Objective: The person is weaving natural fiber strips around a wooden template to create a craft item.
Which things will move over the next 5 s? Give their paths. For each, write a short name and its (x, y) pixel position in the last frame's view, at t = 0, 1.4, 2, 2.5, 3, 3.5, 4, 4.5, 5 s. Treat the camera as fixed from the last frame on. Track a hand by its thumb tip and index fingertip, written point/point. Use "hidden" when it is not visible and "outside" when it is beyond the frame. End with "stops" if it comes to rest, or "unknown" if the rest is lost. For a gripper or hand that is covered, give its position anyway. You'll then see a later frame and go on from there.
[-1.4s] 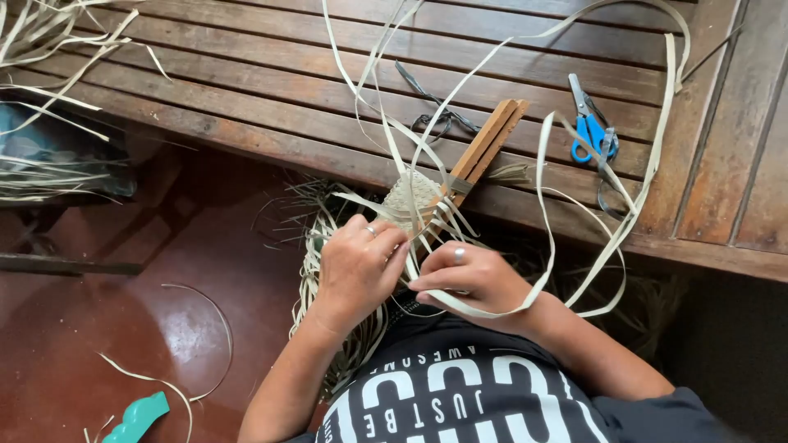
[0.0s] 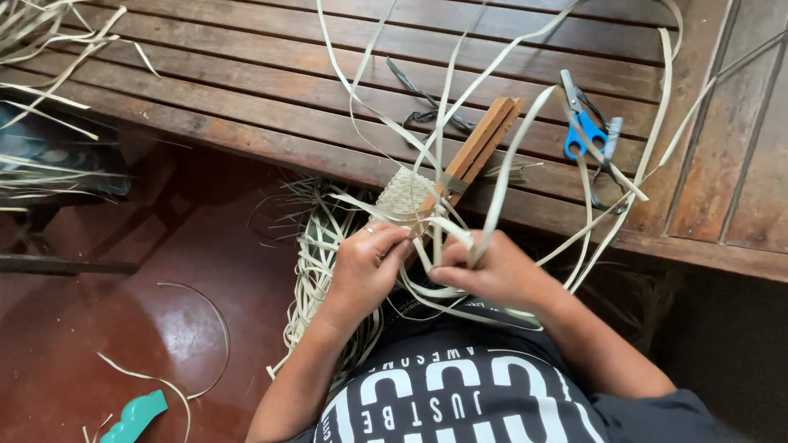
left hand: (408, 241)/(414, 240) (415, 226)/(417, 227) (422, 223)/(420, 222) (426, 226)/(422, 223) (423, 220)/(420, 220) (416, 212)/(418, 219) (433, 121)/(428, 119) (275, 111)/(278, 109) (412, 236)/(413, 229)
right hand: (433, 279)/(447, 281) (435, 221)/(448, 224) (438, 240)/(453, 252) (444, 220)/(461, 222) (529, 323)/(526, 294) (615, 191)/(632, 125) (441, 279)/(466, 267) (522, 383)/(488, 356) (512, 398)/(509, 353)

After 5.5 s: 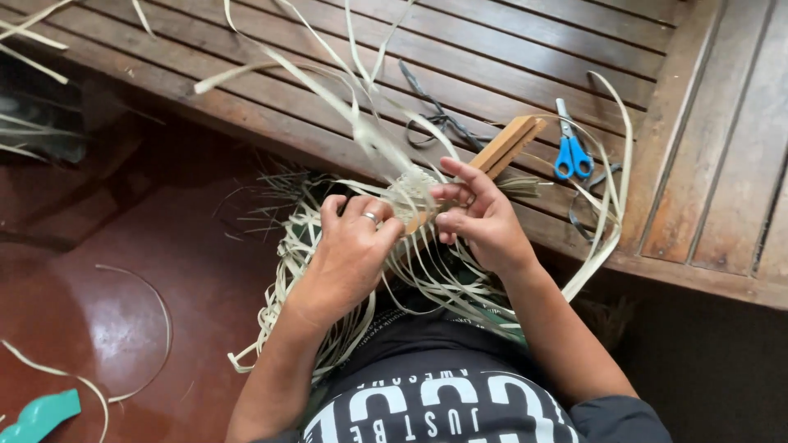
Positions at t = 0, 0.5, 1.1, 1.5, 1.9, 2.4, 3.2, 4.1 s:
woven fiber piece on wooden template: (394, 224) (382, 225) (395, 222) (399, 223) (386, 234) (380, 239) stops
left hand: (392, 234)/(392, 235) (392, 238)/(384, 243) (380, 240)/(386, 222) (412, 232)/(406, 237) (458, 285)/(459, 280) (438, 258)/(455, 250) (283, 262)/(274, 235) (300, 201)/(299, 200)
right hand: (438, 221)/(446, 161) (423, 231)/(422, 178) (426, 205)/(426, 139) (446, 194)/(440, 193) (416, 204)/(423, 201) (419, 201)/(424, 197) (422, 216)/(420, 210) (423, 215)/(418, 219)

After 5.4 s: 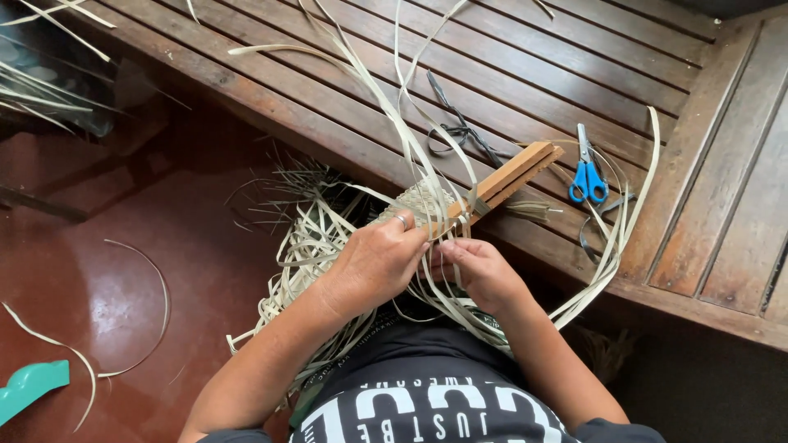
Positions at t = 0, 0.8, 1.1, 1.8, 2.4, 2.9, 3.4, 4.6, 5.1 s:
woven fiber piece on wooden template: (394, 240) (400, 240) (398, 238) (402, 241) (394, 243) (396, 244) (410, 236) (419, 234) (419, 232)
left hand: (427, 243)/(410, 251) (429, 248)/(417, 255) (426, 241)/(424, 240) (426, 235)/(423, 241) (436, 240)/(424, 244) (432, 236)/(422, 245) (427, 233)/(425, 233) (428, 230)/(429, 228) (432, 238)/(429, 239)
right hand: (439, 244)/(429, 253) (434, 238)/(436, 230) (452, 254)/(457, 249) (456, 259)/(457, 257) (450, 222)/(443, 222) (507, 91)/(508, 103) unknown

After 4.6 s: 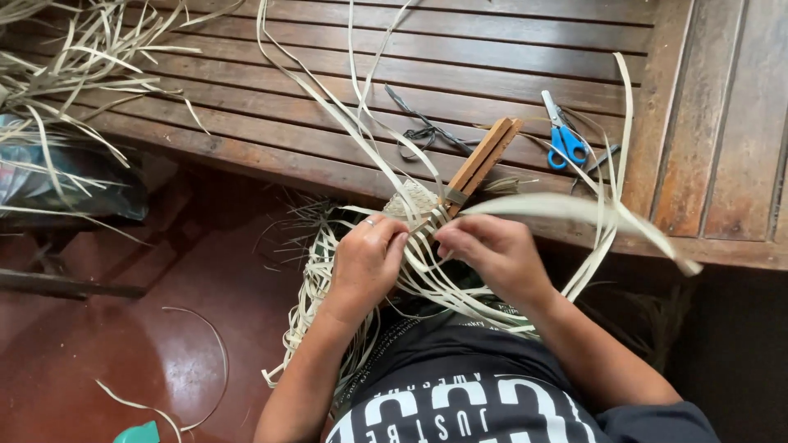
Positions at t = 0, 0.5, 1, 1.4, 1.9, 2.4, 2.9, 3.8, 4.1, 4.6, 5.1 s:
left hand: (406, 235)/(407, 233) (412, 242)/(409, 243) (419, 238)/(422, 239) (419, 240)/(420, 240) (421, 238)/(419, 241) (428, 234)/(425, 240) (422, 232)/(426, 234) (427, 241)/(421, 237) (435, 232)/(424, 233) (435, 225)/(421, 228) (404, 140)/(393, 143)
right hand: (441, 240)/(435, 245) (443, 221)/(441, 221) (419, 218)/(423, 222) (432, 282)/(435, 272) (424, 241)/(424, 238) (426, 218)/(430, 213) (437, 272)/(442, 263) (434, 224)/(439, 228) (475, 204)/(484, 179) (486, 311)/(479, 303) (499, 291)/(496, 295)

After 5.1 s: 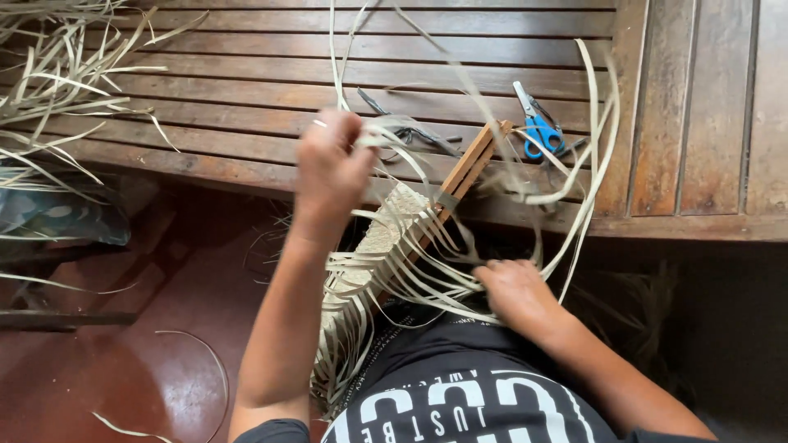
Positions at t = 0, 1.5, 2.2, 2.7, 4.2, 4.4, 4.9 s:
left hand: (373, 140)/(362, 143) (372, 251)/(372, 253) (257, 269)/(262, 236) (385, 227)/(374, 232) (347, 236)/(347, 239) (353, 236)/(351, 238) (353, 240)/(349, 245)
right hand: (488, 281)/(485, 285) (389, 250)/(385, 200) (395, 233)/(391, 177) (522, 267)/(513, 262) (422, 216)/(412, 180) (422, 215)/(413, 175) (416, 217)/(422, 197)

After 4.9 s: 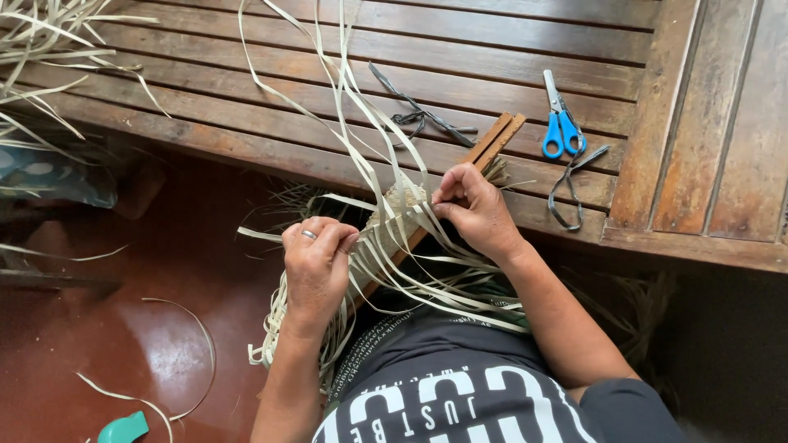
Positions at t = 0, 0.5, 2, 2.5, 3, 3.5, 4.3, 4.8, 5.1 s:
woven fiber piece on wooden template: (387, 239) (387, 241) (372, 255) (381, 250) (386, 247) stops
left hand: (360, 233)/(355, 237) (356, 230)/(347, 221) (428, 268)/(431, 263) (413, 257)/(428, 242) (416, 229)/(421, 212) (402, 222)/(417, 199) (428, 182)/(436, 162) (439, 170)/(441, 128) (416, 212)/(412, 151)
right hand: (427, 211)/(435, 190) (431, 208)/(434, 190) (370, 212)/(382, 207) (415, 175)/(418, 173) (429, 214)/(425, 186) (423, 209)/(423, 180) (419, 209)/(415, 204) (420, 210)/(416, 208) (413, 209)/(413, 202)

